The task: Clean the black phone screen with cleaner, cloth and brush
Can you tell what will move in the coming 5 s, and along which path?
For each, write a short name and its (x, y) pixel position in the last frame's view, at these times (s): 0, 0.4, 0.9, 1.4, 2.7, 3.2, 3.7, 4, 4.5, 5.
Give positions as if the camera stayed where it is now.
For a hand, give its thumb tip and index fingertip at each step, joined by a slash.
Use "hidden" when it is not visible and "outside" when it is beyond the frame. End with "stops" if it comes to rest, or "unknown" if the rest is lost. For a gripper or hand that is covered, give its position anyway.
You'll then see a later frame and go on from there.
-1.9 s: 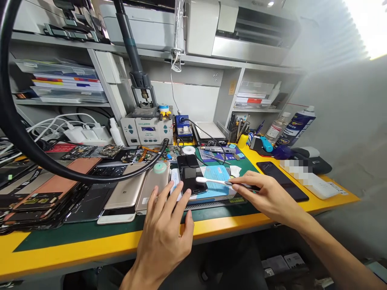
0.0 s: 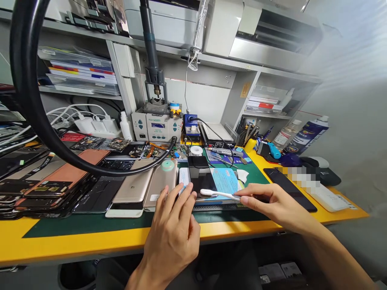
white toothbrush: (227, 195) (218, 175) (221, 162) (220, 156) (226, 163) (231, 165) (237, 163) (237, 166) (262, 166) (262, 167)
left hand: (189, 213)/(199, 194) (190, 215)/(202, 200) (189, 217)/(202, 201) (189, 216)/(202, 201) (189, 215)/(203, 200) (189, 215)/(202, 200) (190, 215)/(203, 199) (190, 214)/(202, 199) (194, 217)/(207, 202) (201, 213)/(212, 205)
right hand: (239, 197)/(233, 199) (228, 175)/(225, 176) (230, 167)/(226, 166) (226, 159)/(223, 160) (235, 169)/(231, 169) (244, 172)/(239, 171) (247, 171)/(241, 170) (248, 170)/(243, 169) (267, 177)/(256, 178) (270, 179)/(256, 179)

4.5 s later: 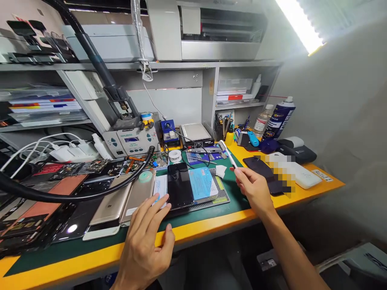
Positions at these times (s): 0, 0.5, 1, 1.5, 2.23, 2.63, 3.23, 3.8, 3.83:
black smartphone: (180, 185) (180, 185) (180, 185) (180, 185) (180, 187) (181, 188) (173, 181) (157, 151) (157, 150)
white toothbrush: (231, 160) (237, 166) (240, 170) (239, 175) (209, 170) (214, 169) (192, 183) (163, 151) (162, 151)
left hand: (165, 223)/(173, 207) (171, 218)/(176, 209) (175, 216)/(184, 210) (176, 217)/(186, 210) (168, 213)/(179, 210) (165, 212)/(173, 203) (158, 215)/(171, 206) (135, 135)/(165, 138) (135, 135)/(165, 139)
right hand: (234, 170)/(229, 172) (234, 172)/(228, 173) (235, 173)/(228, 175) (235, 175)/(228, 177) (224, 177)/(226, 180) (225, 180)/(233, 196) (181, 194)/(194, 201) (162, 176)/(170, 176) (162, 177)/(169, 177)

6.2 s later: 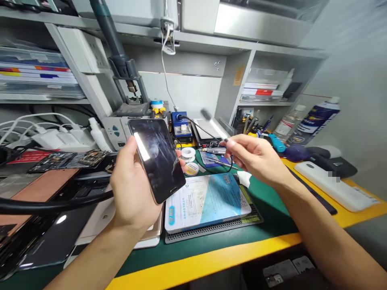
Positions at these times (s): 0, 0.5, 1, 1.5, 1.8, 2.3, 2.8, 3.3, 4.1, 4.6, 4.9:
black smartphone: (157, 159) (165, 166) (167, 167) (172, 168) (173, 170) (177, 171) (180, 171) (183, 170) (188, 171) stops
white toothbrush: (220, 133) (239, 140) (215, 172) stops
metal tweezers: hidden hidden hidden (267, 148) (259, 151) (231, 181) (217, 185) (210, 184) (213, 186) (219, 194) (221, 197)
left hand: (138, 135)/(170, 139) (148, 147)/(175, 146) (150, 147)/(176, 149) (154, 148)/(185, 151) (155, 149)/(184, 155) (164, 149)/(188, 160) (167, 149)/(192, 159) (171, 148)/(193, 157) (179, 152)/(190, 154) (179, 150)/(201, 159) (179, 151)/(199, 162)
right hand: (224, 146)/(222, 154) (245, 149)/(241, 145) (222, 163)/(226, 166) (253, 140)/(248, 138) (256, 160)/(243, 159) (212, 195)/(217, 201) (202, 200)/(201, 192) (197, 194)/(199, 191) (198, 201)/(197, 193) (205, 206)/(200, 212) (206, 207)/(204, 216)

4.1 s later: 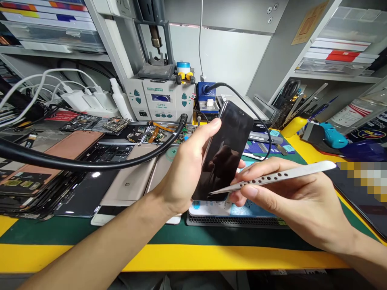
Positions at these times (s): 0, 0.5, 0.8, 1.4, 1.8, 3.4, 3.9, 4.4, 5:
black smartphone: (224, 151) (225, 152) (226, 151) (226, 152) (227, 153) (231, 154) (231, 153) (229, 151) (218, 150)
metal tweezers: (273, 177) (284, 191) (285, 195) (284, 193) (278, 199) (299, 204) (296, 202) (291, 190) (295, 184)
left hand: (218, 123)/(227, 129) (218, 120)/(243, 138) (219, 121)/(242, 141) (221, 121)/(239, 137) (224, 120)/(242, 136) (245, 129)/(236, 174) (247, 128)/(237, 169) (226, 125)/(254, 146) (205, 126)/(236, 138)
right hand: (243, 192)/(245, 182) (250, 200)/(252, 210) (251, 201)/(256, 216) (250, 200)/(253, 214) (248, 205)/(252, 220) (250, 206)/(259, 217) (252, 201)/(261, 213) (247, 193)/(257, 203) (252, 187)/(265, 195)

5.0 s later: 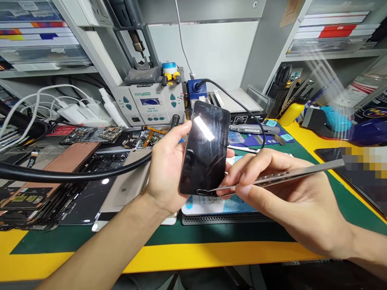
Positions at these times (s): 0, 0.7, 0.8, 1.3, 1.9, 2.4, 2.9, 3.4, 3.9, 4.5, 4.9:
black smartphone: (205, 148) (203, 149) (203, 148) (203, 148) (203, 149) (203, 150) (204, 149) (204, 151) (203, 149) (194, 147) (196, 148)
metal tweezers: (275, 178) (275, 184) (276, 184) (279, 188) (295, 214) (295, 217) (296, 221) (294, 226) (302, 156) (303, 114) hidden
left hand: (189, 126)/(222, 134) (188, 126)/(219, 133) (188, 125)/(221, 135) (187, 124)/(223, 136) (184, 125)/(222, 133) (185, 126)/(218, 131) (186, 127)/(221, 135) (185, 127)/(217, 132) (184, 127)/(220, 134) (176, 127)/(208, 129) (183, 128)/(211, 130)
right hand: (236, 183)/(245, 192) (236, 190)/(248, 201) (236, 190)/(247, 200) (239, 191)/(250, 205) (243, 211)/(250, 226) (245, 219)/(247, 232) (248, 212)/(248, 229) (255, 210)/(247, 231) (260, 167)/(268, 170) (281, 122)/(279, 123) (271, 152)/(271, 147)

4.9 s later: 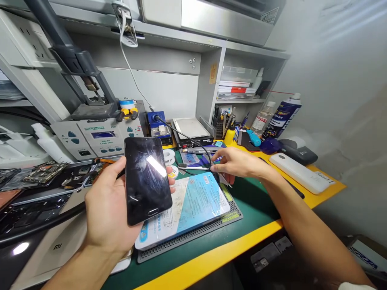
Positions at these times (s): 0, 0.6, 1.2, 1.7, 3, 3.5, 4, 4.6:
black smartphone: (148, 179) (149, 178) (146, 179) (136, 181) (130, 183) (138, 182) (143, 179) (148, 179)
small white cloth: (227, 179) (220, 163) (168, 209) (164, 207) (166, 201) (166, 204) (169, 202) (167, 205)
left hand: (134, 163)/(161, 160) (131, 160)/(161, 161) (124, 162)/(156, 162) (111, 167)/(144, 162) (101, 168)/(143, 164) (112, 165)/(148, 160) (121, 165)/(156, 165) (128, 163)/(159, 165)
right hand: (213, 169)/(215, 165) (216, 171)/(221, 170) (171, 217)/(162, 219) (166, 221)/(158, 221) (175, 213)/(160, 211) (172, 206)/(166, 211) (172, 205)/(166, 209) (167, 217)/(168, 216)

